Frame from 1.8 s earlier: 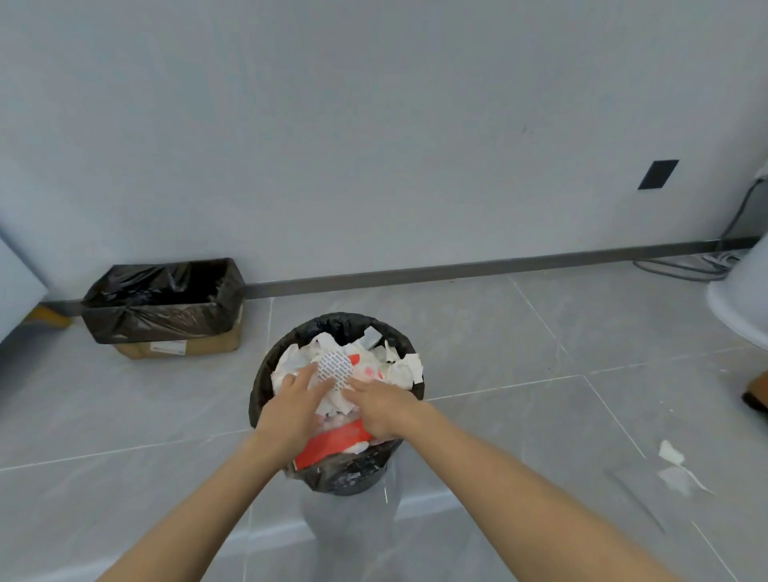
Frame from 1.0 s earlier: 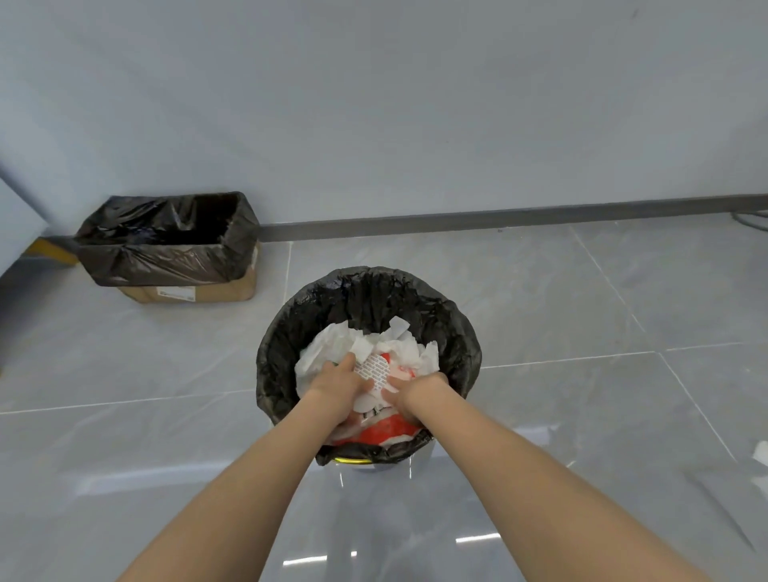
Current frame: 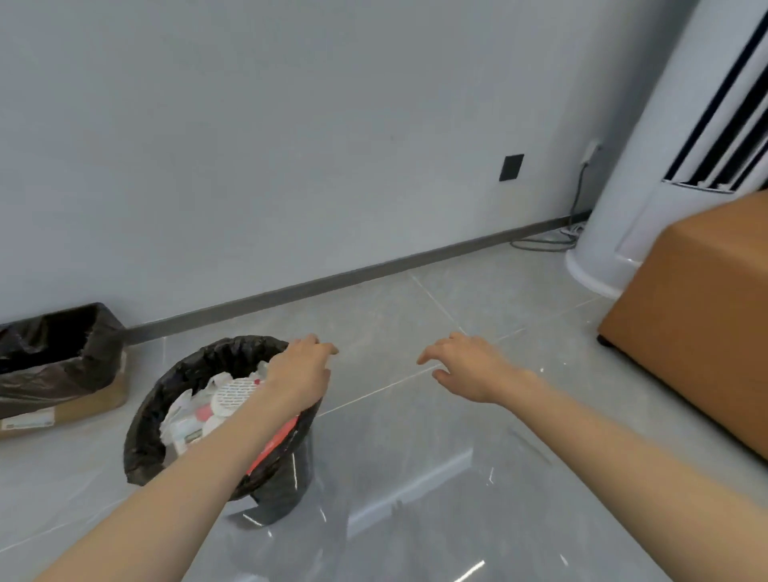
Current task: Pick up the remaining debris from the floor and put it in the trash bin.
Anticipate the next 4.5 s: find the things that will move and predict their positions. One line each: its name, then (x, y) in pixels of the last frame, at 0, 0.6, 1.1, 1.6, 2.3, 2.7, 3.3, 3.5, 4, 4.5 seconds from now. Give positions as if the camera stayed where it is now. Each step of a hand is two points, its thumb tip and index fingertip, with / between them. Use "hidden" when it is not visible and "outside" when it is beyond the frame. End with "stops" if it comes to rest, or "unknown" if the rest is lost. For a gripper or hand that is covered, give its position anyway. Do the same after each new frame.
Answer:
clear plastic wrapper with paper scraps: (545, 423) (545, 423) (545, 423) (534, 435) (557, 502) (564, 518) (583, 517) (568, 499) (472, 350) (248, 341)
crumpled white tissue: hidden outside outside outside outside outside outside (663, 564) (587, 373) (321, 313)
left hand: (328, 362)/(338, 341) (544, 411)/(552, 388) (547, 420)/(542, 398) (523, 433)/(517, 412) (577, 504)/(581, 479) (587, 511)/(578, 503) (614, 504)/(600, 497) (604, 485)/(587, 477) (513, 332)/(522, 325) (246, 305)/(238, 299)
right hand: (434, 365)/(417, 353) (661, 465)/(639, 439) (592, 439)/(592, 414) (547, 434)/(538, 401) (575, 501)/(581, 486) (642, 552)/(637, 524) outside (654, 573)/(651, 576) (578, 377)/(565, 365) (321, 322)/(308, 309)

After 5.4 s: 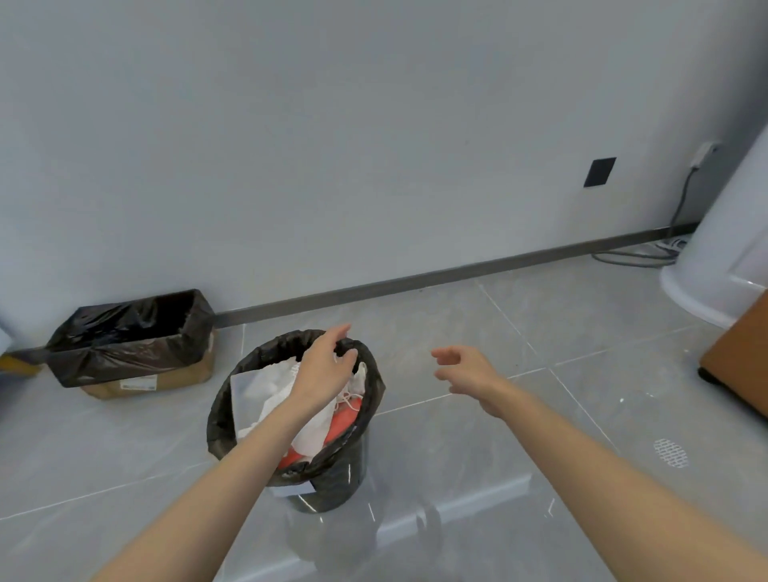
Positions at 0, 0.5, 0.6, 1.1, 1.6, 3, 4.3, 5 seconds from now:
round printed seal: (671, 452) (671, 452) (671, 452) (671, 452) outside outside outside outside
left hand: (352, 349)/(347, 322) (553, 401)/(556, 379) (587, 430)/(593, 408) (634, 548)/(642, 531) outside outside outside outside
right hand: (438, 374)/(431, 354) (674, 479)/(652, 454) (703, 522)/(682, 495) outside outside outside outside outside

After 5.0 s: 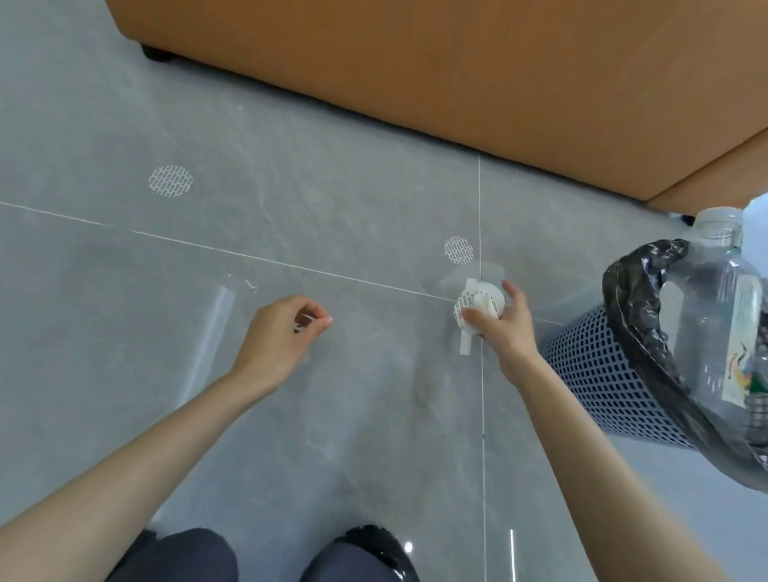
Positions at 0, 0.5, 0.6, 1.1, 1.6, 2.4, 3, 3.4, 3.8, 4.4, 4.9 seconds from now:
small white paper scrap: (482, 304) (459, 240) (457, 242) (424, 250) (429, 250) (321, 209) (332, 220) (320, 235) (293, 239) hidden hidden
round printed seal: (472, 310) (450, 247) (448, 248) (413, 247) (420, 254) (305, 214) (311, 227) (302, 243) (271, 249) outside hidden
round printed seal: (170, 180) (170, 180) (170, 180) (170, 180) (170, 180) (168, 178) (225, 287) (234, 289) (213, 303) outside hidden
round printed seal: (458, 250) (435, 248) (431, 248) (410, 247) (417, 255) (295, 221) (301, 233) (292, 250) (263, 261) outside hidden
round white seal with tab: (485, 296) (458, 235) (456, 235) (418, 239) (422, 241) (299, 188) (306, 203) (295, 221) (261, 226) hidden hidden
left hand: (327, 315)/(323, 318) (304, 269)/(301, 271) (298, 265)/(295, 266) (253, 252)/(249, 252) (256, 248)/(254, 249) (181, 213)/(157, 177) (216, 254)/(212, 246) (242, 308)/(235, 298) (231, 318)/(200, 299) unknown
right hand: (465, 314)/(503, 285) (447, 248)/(458, 250) (447, 249)/(461, 250) (423, 251)/(420, 251) (420, 257)/(425, 263) (303, 214)/(316, 212) (305, 223)/(317, 218) (295, 240)/(307, 233) (264, 250)/(278, 243) unknown

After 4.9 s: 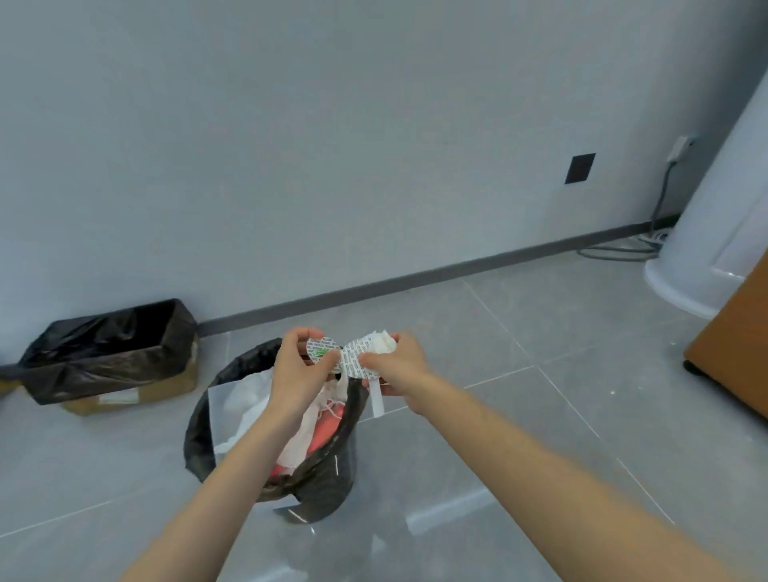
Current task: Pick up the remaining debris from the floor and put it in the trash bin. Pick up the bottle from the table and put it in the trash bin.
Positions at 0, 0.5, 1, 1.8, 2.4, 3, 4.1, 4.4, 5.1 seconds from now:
black mesh trash bin: (282, 432) (282, 432) (298, 424) (575, 432) outside outside stops
pile of white and red paper waste: (322, 426) (322, 426) (327, 431) (645, 464) outside hidden hidden hidden hidden
small white paper scrap: (382, 343) (323, 413) hidden hidden hidden hidden hidden hidden hidden
round printed seal: (364, 354) (312, 390) (312, 390) (312, 390) (312, 390) hidden hidden hidden hidden
round printed seal: (323, 352) (268, 382) (276, 383) (276, 383) (276, 383) hidden hidden hidden hidden
round printed seal: (355, 360) (312, 406) (312, 406) (312, 406) (312, 406) hidden hidden hidden hidden
left hand: (335, 350)/(321, 333) (260, 388)/(259, 362) (239, 430)/(221, 404) (555, 424)/(537, 379) outside outside unknown
right hand: (359, 358)/(379, 342) (333, 381)/(331, 364) (351, 428)/(354, 408) (669, 485)/(704, 468) outside unknown

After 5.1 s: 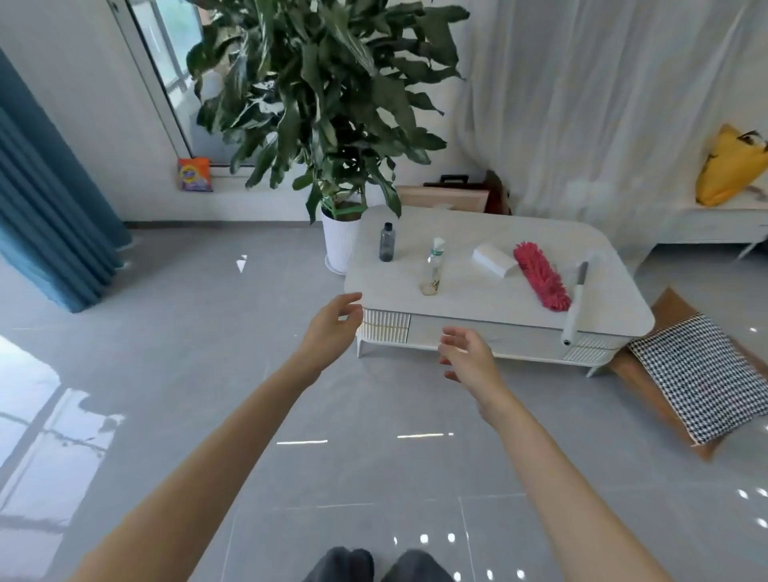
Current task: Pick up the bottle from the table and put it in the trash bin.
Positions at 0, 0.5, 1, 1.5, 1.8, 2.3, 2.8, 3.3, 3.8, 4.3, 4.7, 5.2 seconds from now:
small dark bottle with black cap: (386, 242) (386, 242) (386, 242) (387, 239) (388, 247) (390, 229) (375, 243) (361, 415) outside outside outside outside
clear bottle with white cap: (433, 268) (433, 268) (433, 268) (429, 264) (427, 254) (424, 228) (408, 225) (357, 352) outside outside outside outside
left hand: (356, 308)/(361, 291) (413, 237)/(407, 230) (399, 220)/(393, 219) (392, 221)/(383, 214) (392, 228)/(388, 225) (393, 212)/(389, 207) (385, 229)/(374, 225) (381, 409)/(368, 409) outside outside outside outside
right hand: (443, 344)/(443, 331) (467, 247)/(464, 239) (449, 231)/(439, 221) (436, 240)/(428, 239) (434, 229)/(429, 226) (430, 203)/(429, 199) (417, 200)/(413, 193) (370, 321)/(353, 319) outside outside outside outside

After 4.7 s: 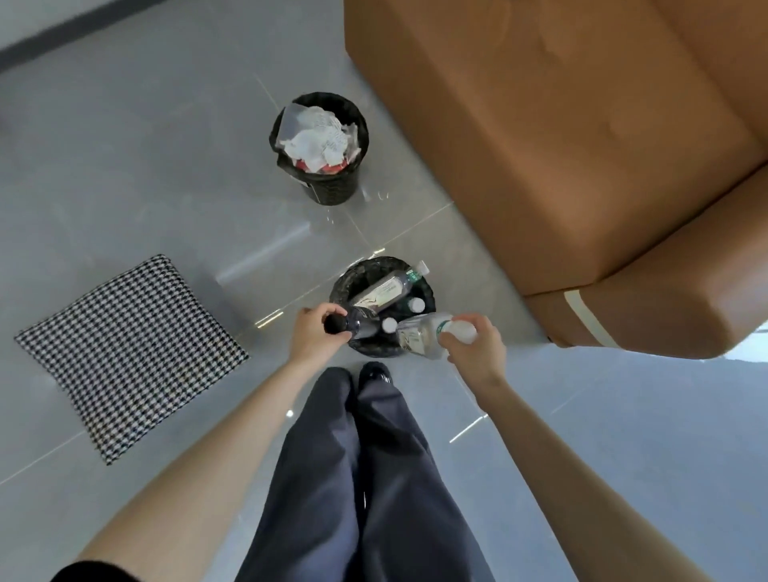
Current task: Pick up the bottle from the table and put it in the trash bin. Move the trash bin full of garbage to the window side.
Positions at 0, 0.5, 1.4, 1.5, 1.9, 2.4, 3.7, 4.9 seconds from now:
blue mesh trash bin with bottles: (383, 305) (383, 305) (383, 305) (383, 305) (383, 305) (383, 305) (374, 306) (399, 293)
small dark bottle with black cap: (353, 323) (366, 324) (389, 338) stops
clear bottle with white cap: (432, 335) (421, 320) (402, 306) (395, 301) (366, 275) (413, 292) (414, 308) (414, 308)
left hand: (353, 337)/(348, 315) (362, 336)/(365, 320) (390, 291)/(350, 269) (369, 277)/(330, 270) (366, 267)/(329, 236) (420, 309)/(416, 273) (346, 302)/(331, 280) (332, 281)/(334, 245)
right hand: (441, 334)/(450, 319) (428, 316)/(433, 305) (457, 296)/(455, 294) (456, 301)/(452, 299) (420, 316)/(437, 295) (457, 332)/(459, 319) (409, 338)/(422, 332) (443, 347)/(459, 320)

